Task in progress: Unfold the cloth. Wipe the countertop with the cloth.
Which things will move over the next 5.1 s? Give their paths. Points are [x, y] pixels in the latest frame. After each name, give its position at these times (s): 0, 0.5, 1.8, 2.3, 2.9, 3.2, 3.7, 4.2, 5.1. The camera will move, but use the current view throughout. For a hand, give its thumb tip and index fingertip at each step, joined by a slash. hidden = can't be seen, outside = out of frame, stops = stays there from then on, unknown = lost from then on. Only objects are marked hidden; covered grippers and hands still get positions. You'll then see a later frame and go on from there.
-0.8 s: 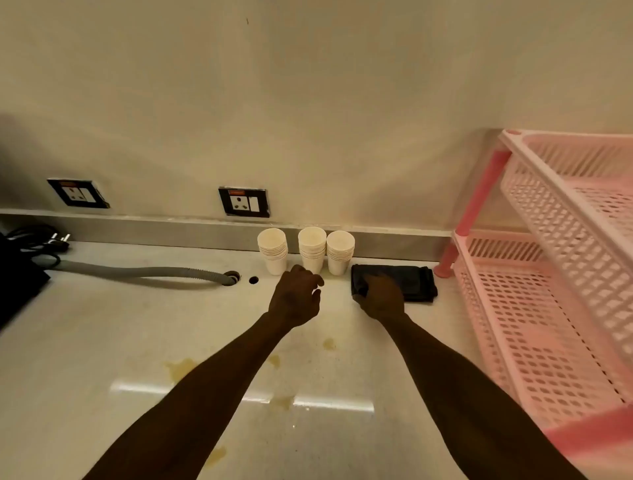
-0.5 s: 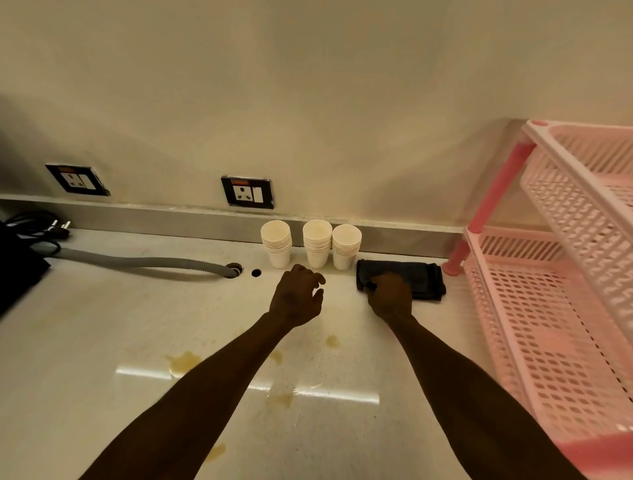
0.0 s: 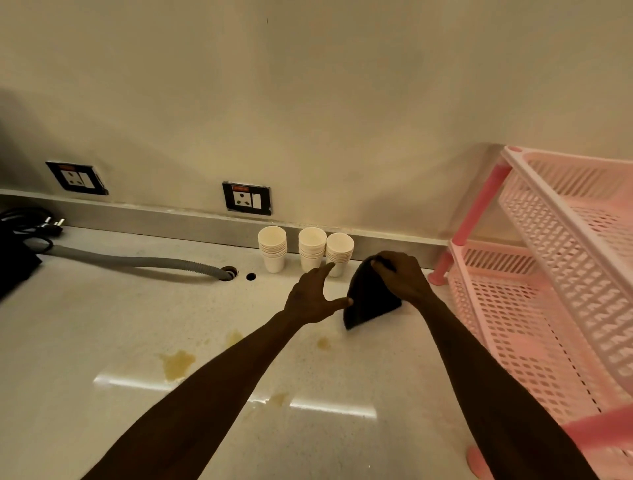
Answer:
dark gray cloth: [371, 294] [368, 268] [330, 352] [195, 466] [152, 374] [238, 369] [155, 377] [279, 370] [203, 428]
left hand: [352, 299]/[331, 264] [318, 256]/[326, 245] [130, 413]/[118, 389] [124, 411]/[116, 382] [95, 371]/[89, 351] [129, 378]/[121, 352] [108, 375]/[106, 347] [129, 379]/[122, 348] [130, 379]/[125, 347]
right hand: [374, 262]/[370, 262] [394, 233]/[385, 228] [304, 362]/[310, 327] outside/[162, 445] [110, 402]/[128, 361] [201, 375]/[226, 338] [113, 395]/[134, 354] [253, 369]/[268, 341] [166, 443]/[195, 392]

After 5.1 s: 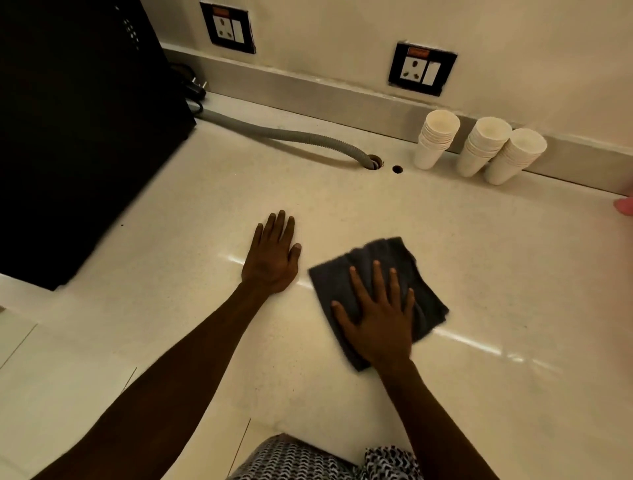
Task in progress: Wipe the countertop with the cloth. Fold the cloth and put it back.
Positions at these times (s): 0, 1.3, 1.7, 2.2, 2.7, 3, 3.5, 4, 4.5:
dark gray cloth: [377, 300] [358, 357] [468, 328] [384, 371] [480, 344] [473, 322] [490, 292] [540, 250] [562, 232]
left hand: [296, 245]/[288, 216] [290, 245]/[287, 217] [291, 245]/[288, 220] [313, 251]/[308, 223] [428, 281]/[431, 280] [441, 280]/[438, 273] [522, 228]/[486, 241] [549, 219]/[563, 206] [539, 197]/[509, 187]
right hand: [338, 303]/[358, 269] [339, 368]/[330, 335] [431, 318]/[446, 295] [380, 350]/[374, 335] [556, 354]/[483, 325] [523, 301]/[506, 296] [487, 293]/[493, 253] [547, 282]/[539, 250] [614, 239]/[603, 236]

